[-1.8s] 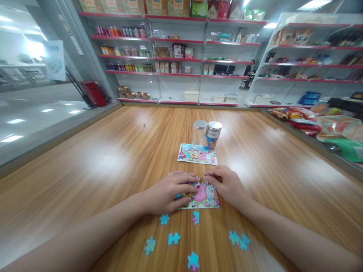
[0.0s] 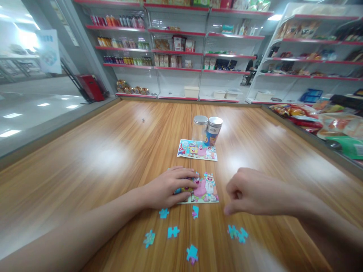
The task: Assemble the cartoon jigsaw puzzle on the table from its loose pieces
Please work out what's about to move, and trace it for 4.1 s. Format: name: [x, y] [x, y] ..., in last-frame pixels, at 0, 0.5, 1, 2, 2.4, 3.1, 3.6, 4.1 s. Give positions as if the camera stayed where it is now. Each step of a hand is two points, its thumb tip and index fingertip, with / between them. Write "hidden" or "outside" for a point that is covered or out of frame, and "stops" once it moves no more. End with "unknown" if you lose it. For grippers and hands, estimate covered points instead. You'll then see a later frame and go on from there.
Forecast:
teal and green puzzle piece: [233, 231] [201, 219] [201, 220] [202, 222] [202, 219] [205, 191] [201, 176] [201, 177]
teal H-shaped puzzle piece: [242, 235] [199, 233] [203, 239] stops
left hand: [189, 196]/[200, 189] [190, 196]/[200, 190] [189, 196]/[199, 189] [183, 184]/[191, 186] [183, 183]/[192, 186] [186, 184]/[192, 185] [178, 180]/[194, 179] [181, 190]/[201, 184]
right hand: [224, 211]/[239, 208] [199, 239]/[211, 237] [205, 228]/[205, 220] [208, 226]/[201, 220] [207, 227]/[203, 217] [206, 195]/[207, 192] [205, 175]/[203, 174] [204, 176]/[202, 176]

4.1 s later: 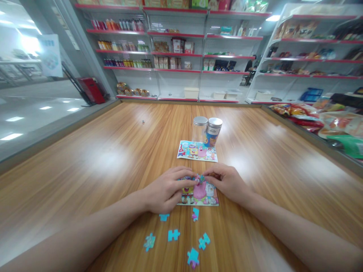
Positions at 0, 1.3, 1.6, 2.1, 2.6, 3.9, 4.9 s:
right hand: [205, 177]/[203, 177] [214, 179]/[202, 178] [213, 182]/[199, 180] [213, 182]/[199, 179] [214, 181]/[201, 181] stops

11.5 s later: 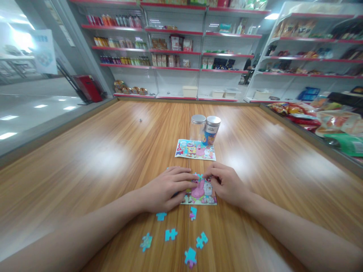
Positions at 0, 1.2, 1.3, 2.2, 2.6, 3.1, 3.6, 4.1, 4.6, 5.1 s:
left hand: [185, 193]/[202, 188] [169, 178]/[172, 187] [167, 178]/[170, 187] [176, 182]/[190, 181] [178, 182]/[190, 181] [176, 176]/[183, 170] stops
right hand: [213, 178]/[204, 180] [211, 182]/[202, 185] [211, 183]/[202, 187] [207, 192]/[199, 193] [199, 219]/[193, 213] [200, 216]/[198, 212] [202, 216]/[198, 212] [202, 217]/[200, 213] [203, 215]/[199, 218] [203, 215]/[199, 214]

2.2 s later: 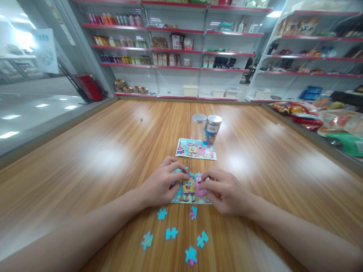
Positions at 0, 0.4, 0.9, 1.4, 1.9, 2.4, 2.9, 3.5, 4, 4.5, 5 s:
small teal and pink puzzle piece: [193, 213] [194, 215] [197, 216] stops
left hand: [177, 181]/[191, 180] [178, 181]/[191, 180] [176, 175]/[184, 169] stops
right hand: [208, 191]/[200, 192] [200, 218]/[194, 212] [201, 215]/[198, 211] [203, 215]/[198, 211] [202, 216]/[200, 212] [203, 214]/[199, 217] [203, 214]/[199, 214] [205, 214]/[200, 210] [204, 215]/[203, 212] [204, 217]/[198, 211] [205, 216]/[201, 216]

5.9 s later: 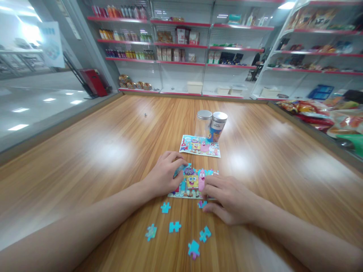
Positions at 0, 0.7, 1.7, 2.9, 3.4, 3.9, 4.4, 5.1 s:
small teal and pink puzzle piece: [202, 205] [202, 208] [203, 219] [203, 220] [203, 220] [204, 220] [217, 162] [216, 163]
left hand: [181, 171]/[189, 166] [181, 171]/[188, 166] [182, 171]/[188, 166] [185, 198]/[196, 199] [183, 220]/[197, 225] [186, 219]/[197, 223] [190, 196]/[207, 187] [189, 196]/[206, 188]
right hand: [207, 206]/[206, 202] [208, 207]/[206, 205] [211, 215]/[205, 217] [211, 217]/[207, 216] [210, 218]/[206, 217] [210, 218]/[208, 218] [216, 164]/[220, 166] [216, 162]/[215, 163]

